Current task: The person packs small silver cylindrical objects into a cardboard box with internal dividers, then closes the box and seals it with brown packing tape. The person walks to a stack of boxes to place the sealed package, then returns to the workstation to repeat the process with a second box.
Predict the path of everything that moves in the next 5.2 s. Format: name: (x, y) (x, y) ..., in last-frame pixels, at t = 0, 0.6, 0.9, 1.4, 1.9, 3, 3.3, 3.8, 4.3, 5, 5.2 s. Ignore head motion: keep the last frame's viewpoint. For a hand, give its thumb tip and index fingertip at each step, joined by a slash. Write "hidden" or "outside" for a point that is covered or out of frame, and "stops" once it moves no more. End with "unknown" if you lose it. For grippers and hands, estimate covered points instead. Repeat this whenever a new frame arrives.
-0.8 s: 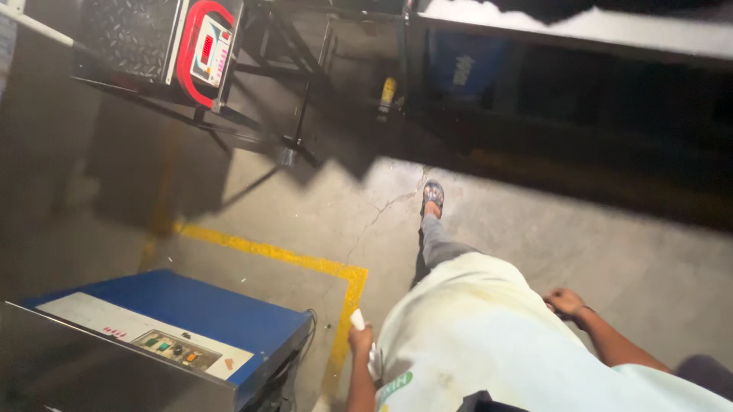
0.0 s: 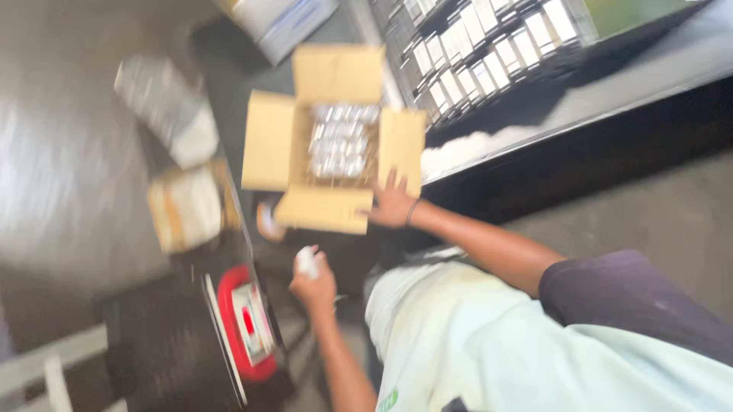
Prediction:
cardboard box with dividers and wrapped cylinders: (338, 143) (345, 154) (346, 148) (350, 152) (358, 146) (365, 139) (366, 140) (366, 141) (367, 141) (365, 134) (365, 134)
white bundle of plastic sleeves: (307, 262) (288, 198) (282, 212) (307, 222) (327, 216) (345, 189) (335, 199) (337, 198) (335, 191) (353, 188) (366, 176)
left hand: (318, 253)/(312, 247) (304, 199)/(281, 179) (302, 206)/(283, 195) (335, 224)/(298, 200) (358, 213)/(320, 193) (355, 187)/(341, 175) (347, 192)/(348, 189) (346, 185)/(350, 185) (349, 181)/(349, 175) (348, 170)/(351, 162) (363, 158)/(369, 148)
right hand: (353, 211)/(368, 167) (369, 231)/(382, 198) (382, 216)/(385, 191) (398, 214)/(396, 176) (411, 188)/(408, 166) (420, 164)/(422, 144) (413, 158)/(411, 140) (414, 158)/(415, 147) (418, 154)/(419, 146) (362, 173)/(362, 158) (388, 139)/(390, 151)

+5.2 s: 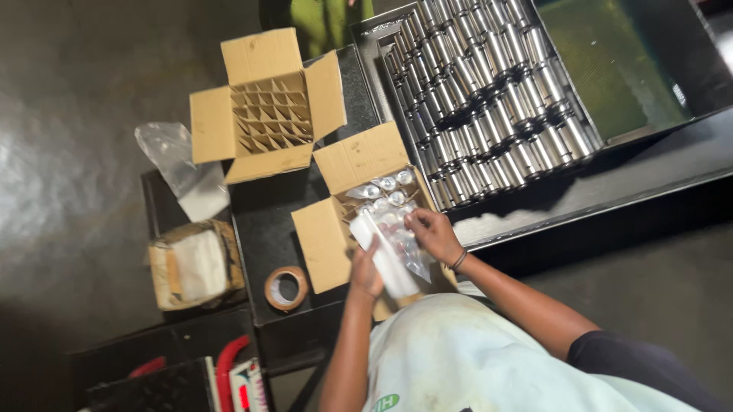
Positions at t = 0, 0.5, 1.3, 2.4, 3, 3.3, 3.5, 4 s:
white bundle of plastic sleeves: (381, 254) (389, 243) (396, 236) (369, 290) (411, 257) (406, 234) (412, 256) (390, 246)
clear plastic sleeve: (403, 238) (435, 249) (422, 221) (386, 259) (386, 259) (386, 259) (386, 259) hidden
silver metal cylinder: hidden hidden (515, 122) (387, 259) (387, 259) (387, 259) (387, 259) hidden
clear plastic sleeve: hidden hidden hidden hidden hidden (432, 252) (440, 280) (421, 236)
left hand: (380, 237)/(384, 226) (406, 233)/(402, 233) (411, 233)/(404, 237) (383, 272)/(376, 259) (404, 243)/(410, 232) (421, 241)/(411, 237) (431, 250)/(423, 246) (401, 246)/(393, 249)
right hand: (406, 220)/(406, 231) (434, 228)/(434, 239) (501, 133)/(520, 135) (410, 282)/(397, 244) (429, 243)/(431, 236) (454, 235)/(458, 217) (434, 259)/(421, 234) (498, 162)/(506, 163)

